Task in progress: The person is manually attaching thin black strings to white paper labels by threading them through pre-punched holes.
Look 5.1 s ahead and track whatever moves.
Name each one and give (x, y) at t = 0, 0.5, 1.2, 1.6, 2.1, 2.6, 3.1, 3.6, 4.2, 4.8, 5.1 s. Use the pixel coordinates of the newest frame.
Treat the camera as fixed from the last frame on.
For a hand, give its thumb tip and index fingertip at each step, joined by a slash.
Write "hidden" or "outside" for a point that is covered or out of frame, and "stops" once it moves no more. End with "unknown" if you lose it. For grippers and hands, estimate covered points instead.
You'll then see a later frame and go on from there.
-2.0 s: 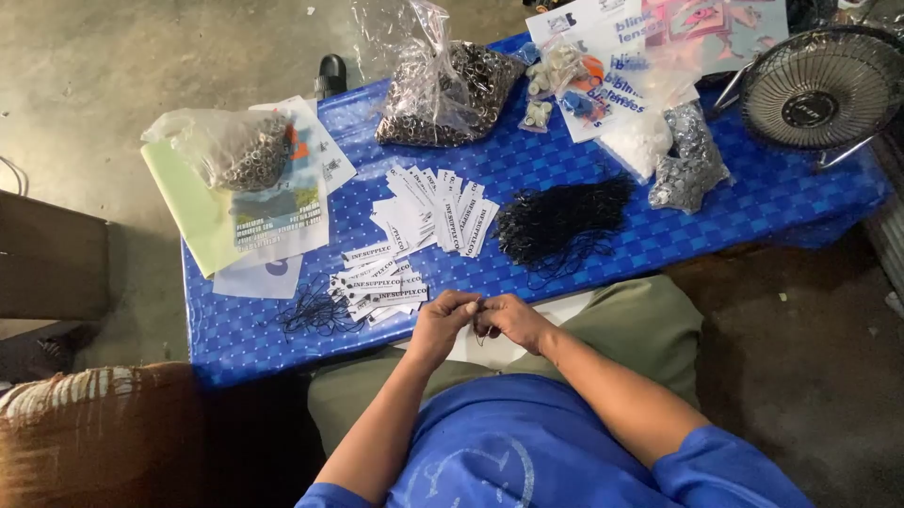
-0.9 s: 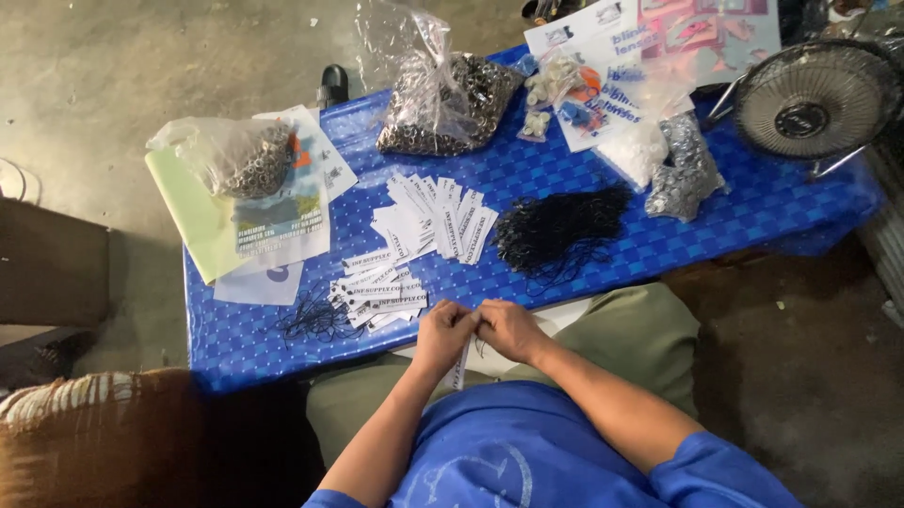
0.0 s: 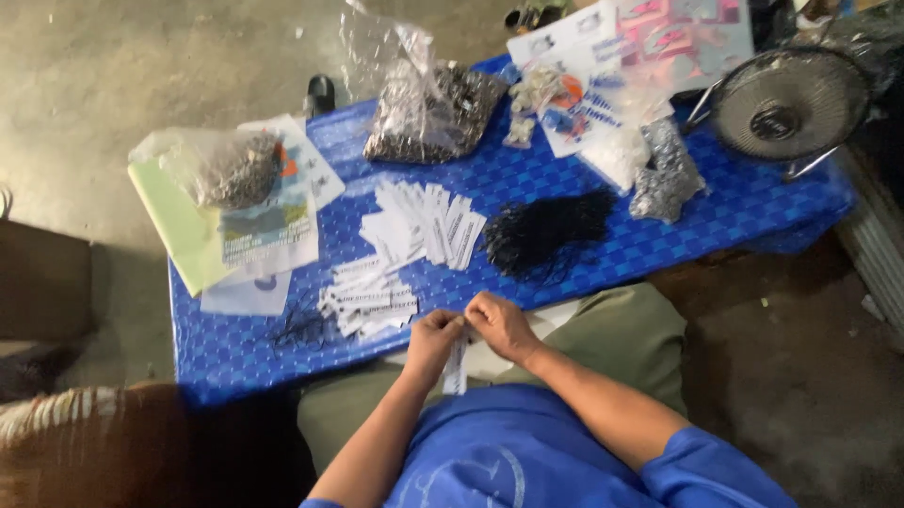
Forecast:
white printed paper label: (455, 363) (454, 350) (469, 344) (465, 346) (457, 338) (472, 308) (470, 325) (440, 311) (366, 286) stops
thin black string: (465, 332) (465, 334) (457, 336) (456, 334) (455, 331) (419, 310) (398, 330) (371, 321) (299, 312) (307, 302) (307, 302)
left hand: (462, 321)/(465, 322) (454, 321)/(445, 315) (465, 317)/(465, 311) (459, 315)/(460, 316) (445, 316)/(444, 320) (373, 305)/(376, 308) (344, 323)/(342, 327) (323, 326)/(315, 323) (264, 332)/(254, 331) (414, 308)/(406, 288) (467, 333)/(465, 312)
right hand: (469, 312)/(469, 316) (469, 314)/(470, 317) (473, 311)/(473, 314) (467, 315)/(466, 317) (452, 337)/(451, 320) (468, 322)/(471, 291) (468, 334)/(462, 314) (439, 321)/(435, 303) (375, 293)/(370, 280) (539, 268)/(534, 258) (508, 300)/(502, 283)

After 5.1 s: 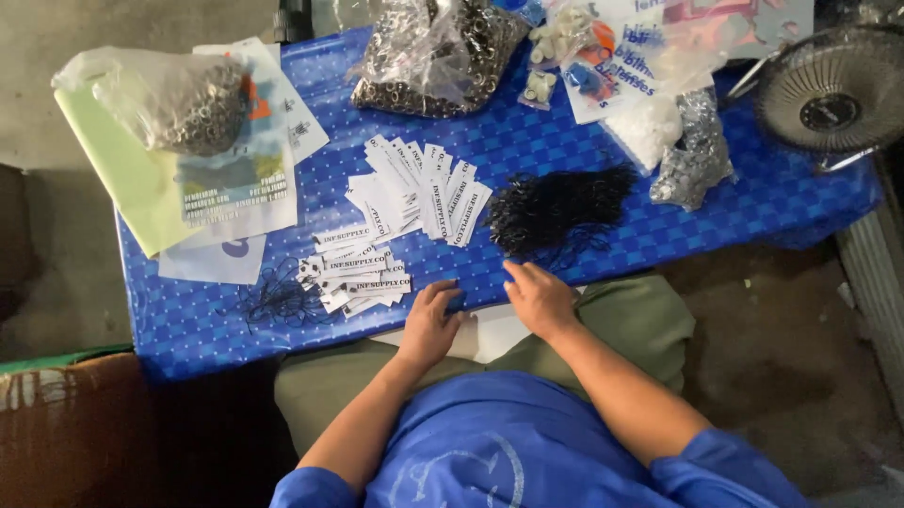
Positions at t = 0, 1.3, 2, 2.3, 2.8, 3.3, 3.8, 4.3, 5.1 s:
thin black string: hidden (493, 274) (514, 274) (508, 281) (498, 295) (486, 309) (479, 332) stops
left hand: (461, 316)/(460, 294) (467, 284)/(460, 283) (469, 323)/(459, 320) (452, 322)/(451, 317) (423, 314)/(421, 304) (441, 317)/(435, 312) (481, 334)/(478, 329) (477, 328)/(479, 327) (464, 322)/(464, 332)
right hand: (507, 283)/(502, 265) (490, 298)/(484, 281) (530, 259)/(523, 261) (546, 252)/(545, 247) (526, 262)/(535, 263) (489, 305)/(493, 295) (476, 331)/(487, 323) (478, 324)/(488, 318) (472, 330)/(471, 327)

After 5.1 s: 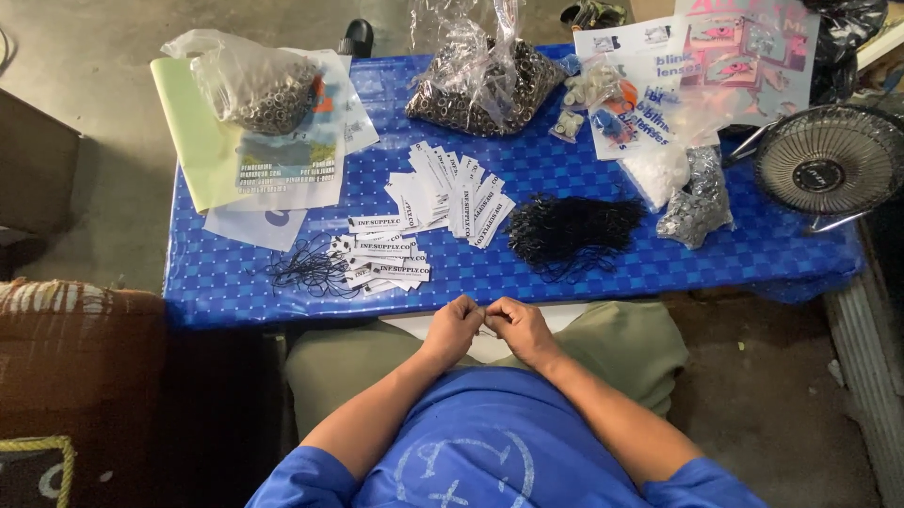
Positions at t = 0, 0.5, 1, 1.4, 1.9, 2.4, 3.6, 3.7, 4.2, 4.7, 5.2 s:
white printed paper label: hidden hidden (446, 199) (447, 203) (457, 236) (483, 324) (484, 305) (487, 306) (481, 334) (483, 316) (489, 314)
thin black string: (486, 326) (492, 326) (487, 331) (486, 331) (486, 331) (492, 333) (487, 314) (487, 315) (473, 322) (477, 312) (476, 306)
left hand: (479, 312)/(478, 322) (489, 298)/(483, 306) (482, 228)/(455, 225) (463, 226)/(448, 231) (460, 258)/(454, 254) (487, 313)/(485, 298) (488, 316)/(492, 301) (487, 317)/(492, 301) (477, 308)/(481, 307) (479, 298)/(484, 292) (476, 291)/(477, 293)
right hand: (486, 320)/(486, 317) (499, 306)/(499, 307) (503, 298)/(504, 304) (500, 298)/(503, 301) (503, 294)/(505, 297) (494, 301)/(495, 302) (492, 303)/(497, 306) (492, 303)/(497, 308) (485, 310)/(489, 315) (489, 296)/(488, 301) (485, 282)/(482, 289)

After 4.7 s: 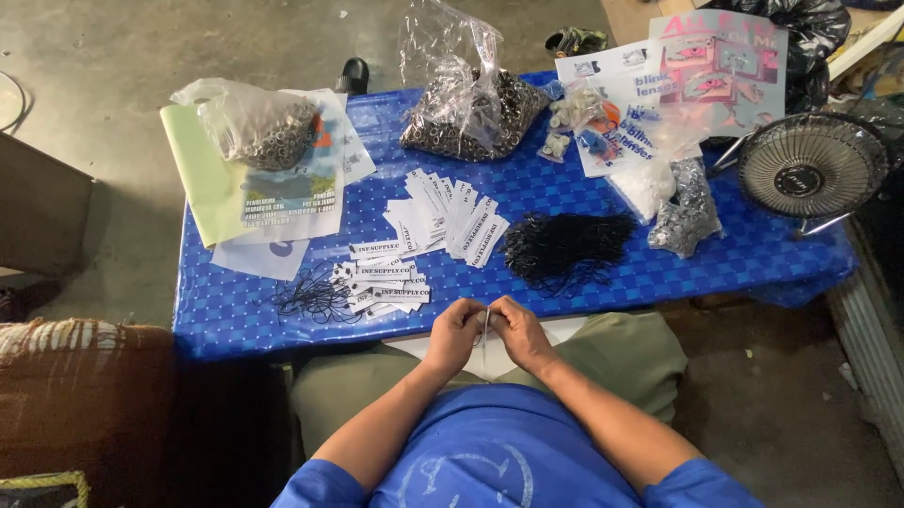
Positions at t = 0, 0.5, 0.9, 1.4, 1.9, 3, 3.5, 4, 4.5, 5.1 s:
white printed paper label: (486, 336) (491, 333) (484, 338) (472, 320) (488, 316) (379, 261) (356, 254) stops
thin black string: (479, 332) (478, 326) (475, 325) (465, 320) (444, 303) (318, 278) (309, 277) (309, 277) (309, 277) hidden
left hand: (480, 318)/(485, 311) (477, 311)/(478, 313) (472, 308)/(469, 313) (456, 300)/(461, 310) (395, 286)/(397, 289) (263, 280)/(256, 280) (322, 284)/(290, 270) (474, 326)/(476, 312) (472, 331)/(477, 311) (468, 333)/(476, 314)
right hand: (490, 316)/(489, 320) (485, 302)/(482, 309) (485, 314)/(479, 317) (467, 329)/(465, 314) (480, 334)/(482, 299) (397, 282)/(385, 252) (508, 302)/(501, 291) (535, 293)/(533, 287) (537, 297)/(539, 289) (531, 289)/(540, 287)

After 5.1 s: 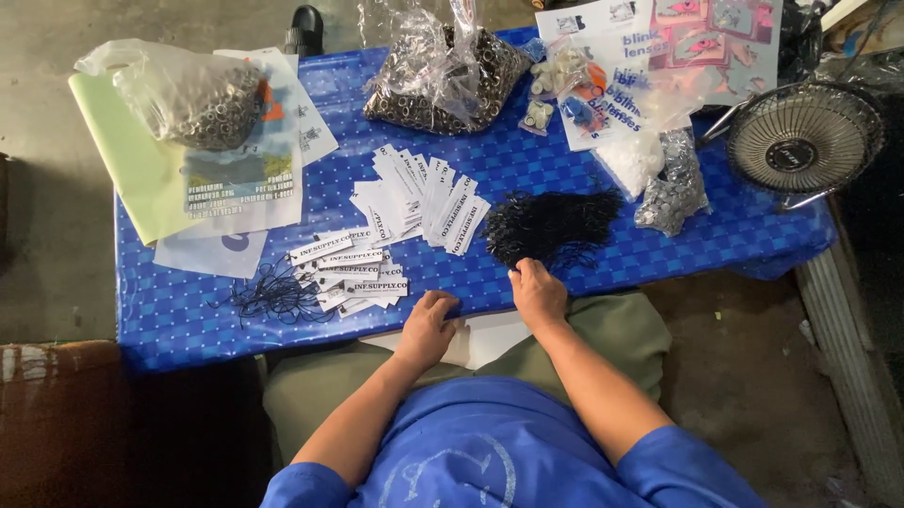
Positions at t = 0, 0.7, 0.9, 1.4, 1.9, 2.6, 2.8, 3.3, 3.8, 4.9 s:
white printed paper label: hidden hidden hidden hidden hidden hidden hidden hidden (437, 212) (411, 225)
thin black string: (517, 264) (513, 278) (495, 292) (466, 300) (488, 289) (519, 268) (512, 263) (493, 270) (480, 288) (465, 288)
left hand: (448, 326)/(455, 306) (454, 323)/(456, 304) (463, 312)/(463, 294) (463, 304)/(460, 291) (460, 325)/(464, 321) (437, 334)/(438, 330) (435, 327)/(435, 323) (432, 307)/(430, 299) (462, 251)/(445, 247) (419, 255)/(414, 250)
right hand: (512, 274)/(520, 272) (512, 281)/(519, 278) (497, 293)/(503, 292) (475, 314)/(464, 292) (498, 287)/(490, 274) (525, 263)/(527, 258) (518, 256)/(518, 252) (497, 260)/(498, 266) (479, 280)/(477, 288) (479, 285)/(476, 293)

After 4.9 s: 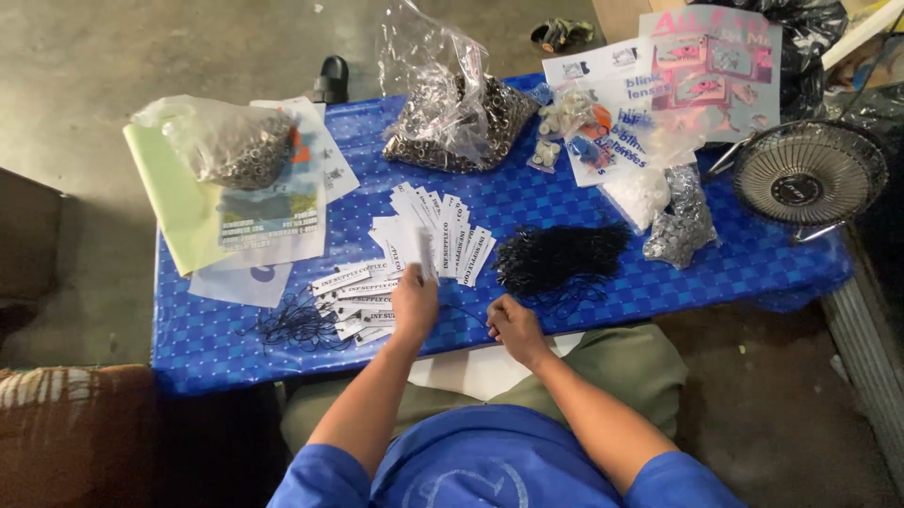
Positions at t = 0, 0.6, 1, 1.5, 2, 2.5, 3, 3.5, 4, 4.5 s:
white printed paper label: (425, 254) (465, 321) (463, 326) (469, 332) (468, 329) (460, 326) (459, 325) (466, 325) (465, 326) (472, 331)
left hand: (433, 282)/(428, 277) (470, 331)/(460, 339) (461, 335)/(461, 307) (469, 342)/(476, 321) (466, 336)/(472, 317) (458, 334)/(461, 315) (456, 335)/(459, 314) (463, 335)/(467, 315) (462, 336)/(467, 318) (471, 342)/(475, 322)
right hand: (491, 312)/(488, 319) (479, 322)/(478, 324) (473, 330)/(474, 332) (480, 327)/(477, 331) (480, 325)/(477, 334) (491, 322)/(491, 323) (486, 320)/(486, 315) (482, 325)/(482, 318) stops

